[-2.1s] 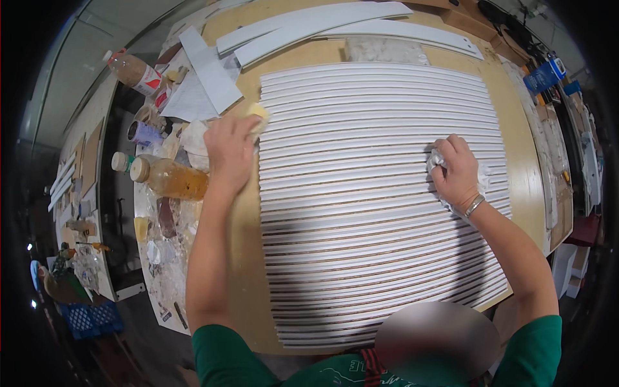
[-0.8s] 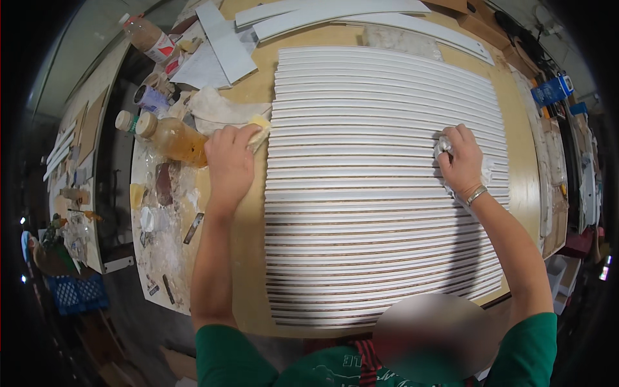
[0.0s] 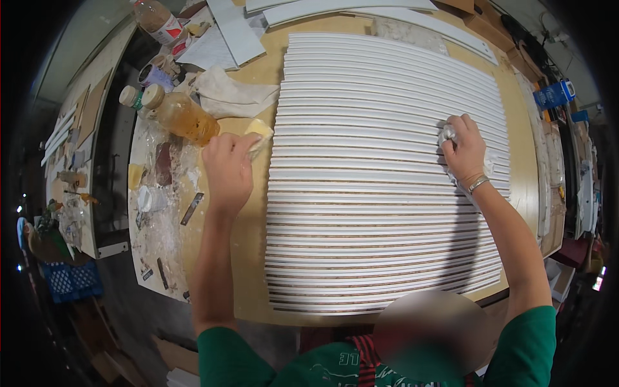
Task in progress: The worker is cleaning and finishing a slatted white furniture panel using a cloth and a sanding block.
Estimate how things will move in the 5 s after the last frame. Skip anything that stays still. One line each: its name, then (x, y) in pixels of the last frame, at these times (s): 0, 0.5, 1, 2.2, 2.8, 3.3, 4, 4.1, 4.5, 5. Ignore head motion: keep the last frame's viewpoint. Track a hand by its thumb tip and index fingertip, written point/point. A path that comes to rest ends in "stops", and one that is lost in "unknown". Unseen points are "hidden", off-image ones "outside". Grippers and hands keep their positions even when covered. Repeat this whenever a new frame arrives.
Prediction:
yellow sanding block: (257, 134) (254, 130) (253, 161) hidden hidden hidden hidden hidden hidden (168, 233)
white wiping cloth: (463, 156) (463, 155) (463, 154) (441, 153) (401, 307) (439, 275) (426, 194) (487, 211) (309, 230) (240, 234)
left hand: (246, 157)/(257, 138) (247, 153)/(260, 136) (246, 182)/(258, 167) (215, 195)/(211, 172) (394, 256)/(391, 243) (399, 234)/(408, 207) (430, 204)/(424, 178) (476, 225)/(482, 206) (312, 237)/(302, 217) (239, 224)/(245, 220)
right hand: (452, 140)/(451, 123) (452, 138)/(451, 122) (452, 137)/(450, 123) (434, 150)/(443, 132) (442, 298)/(440, 295) (450, 283)/(446, 273) (480, 271)/(495, 254) (476, 270)/(488, 251) (481, 270)/(495, 238) (485, 246)/(490, 220)

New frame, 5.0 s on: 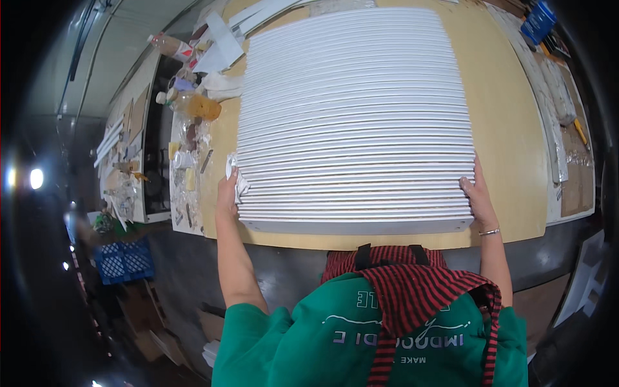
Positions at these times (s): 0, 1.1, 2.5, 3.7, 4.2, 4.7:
white wiping cloth: (236, 177) (302, 197) (243, 179) (230, 176) (330, 131) (280, 88)
left hand: (233, 169)/(241, 169) (299, 213)/(306, 191) (238, 197)/(235, 183) (220, 171)/(218, 160) (313, 147)/(325, 126) (284, 110)/(282, 92)
right hand: (460, 178)/(469, 153) (445, 220)/(473, 187) (453, 217)/(477, 183) (458, 219)/(482, 185) (446, 151)/(462, 119) (431, 95)/(437, 69)

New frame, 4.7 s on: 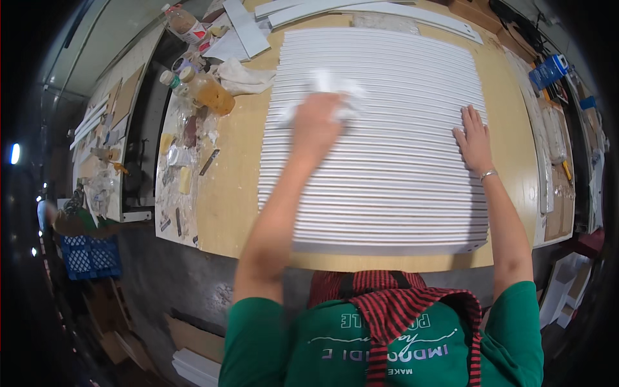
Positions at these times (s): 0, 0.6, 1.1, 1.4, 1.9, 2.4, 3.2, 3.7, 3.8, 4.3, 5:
white wiping cloth: (327, 97) (308, 103) (367, 100) (346, 101) (337, 65) (284, 51) (260, 50) (286, 55) (340, 51) (355, 66) (297, 73)
left hand: (326, 121)/(329, 102) (285, 111)/(288, 96) (402, 107)/(404, 90) (364, 117)/(382, 102) (337, 63)/(344, 49) (278, 49)/(275, 45) (270, 39)/(260, 43) (313, 46)/(312, 41) (379, 59)/(381, 53) (386, 49)/(383, 39) (304, 51)/(312, 45)

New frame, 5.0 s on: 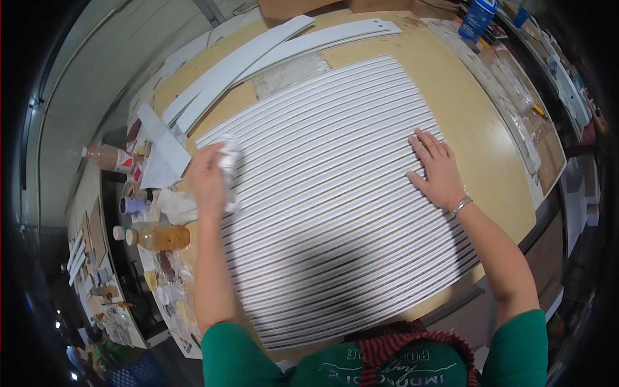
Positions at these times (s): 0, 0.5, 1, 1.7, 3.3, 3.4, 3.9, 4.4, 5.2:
yellow sanding block: (180, 300) (180, 300) (182, 303) (181, 293) (263, 112) (256, 113) (239, 121) (252, 133) (265, 172)
white wiping cloth: (228, 170) (377, 217) (365, 216) (385, 177) (381, 194) (377, 193) (378, 193) (378, 191) (383, 182)
left hand: (218, 161)/(222, 150) (225, 291)/(221, 282) (190, 309)/(184, 309) (185, 303)/(182, 301) (262, 121)/(274, 111) (248, 124)/(261, 112) (232, 136)/(245, 122) (252, 143)/(263, 131) (248, 177)/(254, 167)

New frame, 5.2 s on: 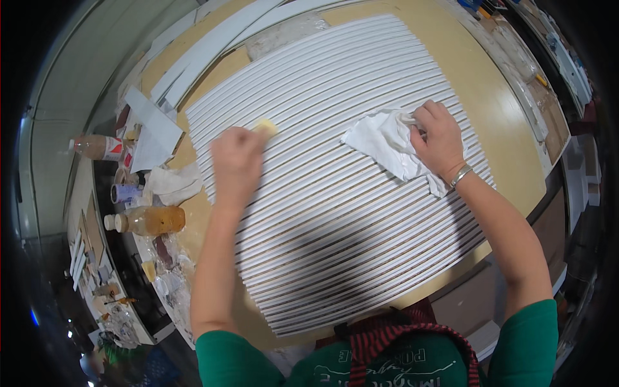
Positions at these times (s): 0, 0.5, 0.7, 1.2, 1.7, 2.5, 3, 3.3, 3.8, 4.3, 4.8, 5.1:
yellow sanding block: (265, 130) (289, 115) (232, 114) (306, 121) (187, 255) (196, 317) stops
white wiping cloth: (392, 145) (392, 144) (391, 144) (391, 144) (402, 137) (321, 183) (221, 105) (267, 74) (226, 129) (332, 28) (213, 101) (276, 50)
left hand: (246, 141)/(252, 129) (275, 130)/(279, 117) (249, 124)/(248, 112) (291, 133)/(290, 121) (196, 260)/(185, 254) (328, 204)/(292, 174) (255, 103)/(225, 100) (311, 79)/(279, 66) (240, 129)/(241, 126) (325, 49)/(342, 31) (195, 104)/(199, 103) (285, 61)/(280, 59)
right hand: (415, 129)/(419, 123) (415, 127)/(417, 120) (414, 127)/(418, 121) (415, 127)/(418, 120) (418, 121)/(419, 113) (341, 166)/(324, 150) (398, 77)/(392, 57) (397, 69)/(391, 51) (392, 81)/(388, 58) (384, 92)/(384, 64) (376, 92)/(380, 66) (371, 91)/(376, 66)

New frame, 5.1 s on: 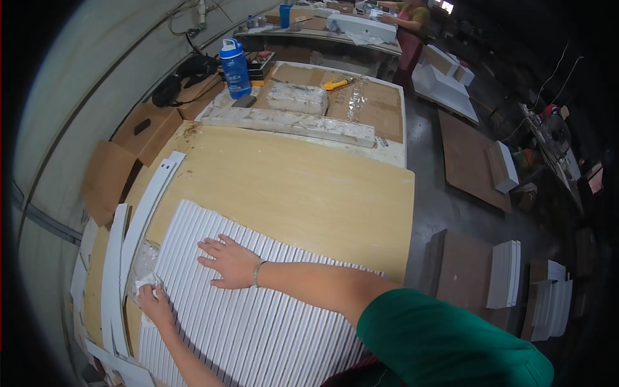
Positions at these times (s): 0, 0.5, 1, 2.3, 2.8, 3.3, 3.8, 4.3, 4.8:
white wiping cloth: (147, 288) (131, 366) (139, 343) (181, 353) (178, 365) (190, 298) (178, 380) outside (214, 353)
left hand: (158, 292)/(155, 292) (135, 367)/(126, 362) (149, 347)/(146, 341) (197, 362)/(191, 355) (193, 366)/(190, 366) (197, 299)/(193, 296) (166, 377)/(162, 372) outside (222, 369)/(205, 362)
right hand: (215, 282)/(204, 258) (216, 283)/(204, 259) (217, 279)/(204, 255) (219, 270)/(204, 250) (219, 270)/(204, 250) unknown

